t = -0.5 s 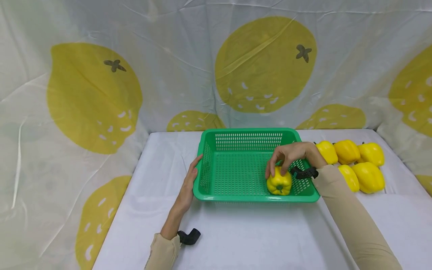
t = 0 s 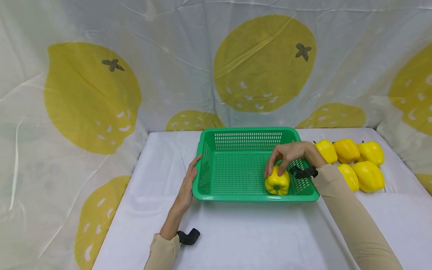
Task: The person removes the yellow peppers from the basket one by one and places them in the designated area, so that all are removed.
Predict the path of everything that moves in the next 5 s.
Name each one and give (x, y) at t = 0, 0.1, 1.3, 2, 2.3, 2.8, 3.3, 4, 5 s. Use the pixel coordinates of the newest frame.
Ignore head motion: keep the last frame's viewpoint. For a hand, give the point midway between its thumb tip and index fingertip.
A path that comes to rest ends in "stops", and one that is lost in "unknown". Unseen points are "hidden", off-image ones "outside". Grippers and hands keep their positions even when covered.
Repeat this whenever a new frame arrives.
yellow bell pepper: (277, 181) (276, 181) (265, 157) stops
right hand: (270, 177) (269, 176) (258, 152) (257, 154) (257, 155) (256, 157) (256, 158) (256, 157) (255, 153)

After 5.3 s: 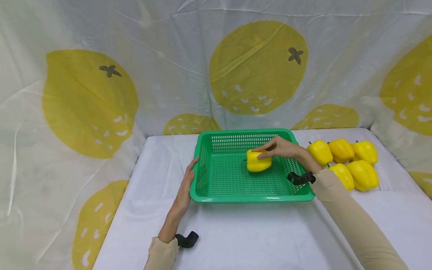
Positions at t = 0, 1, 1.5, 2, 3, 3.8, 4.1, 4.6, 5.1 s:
yellow bell pepper: (259, 160) (268, 143) (287, 143) (317, 149) (385, 159) (394, 169) (393, 172) (390, 175) (390, 176)
right hand: (252, 155) (264, 139) (286, 139) (318, 144) (396, 154) (403, 162) (402, 167) (398, 171) (397, 173)

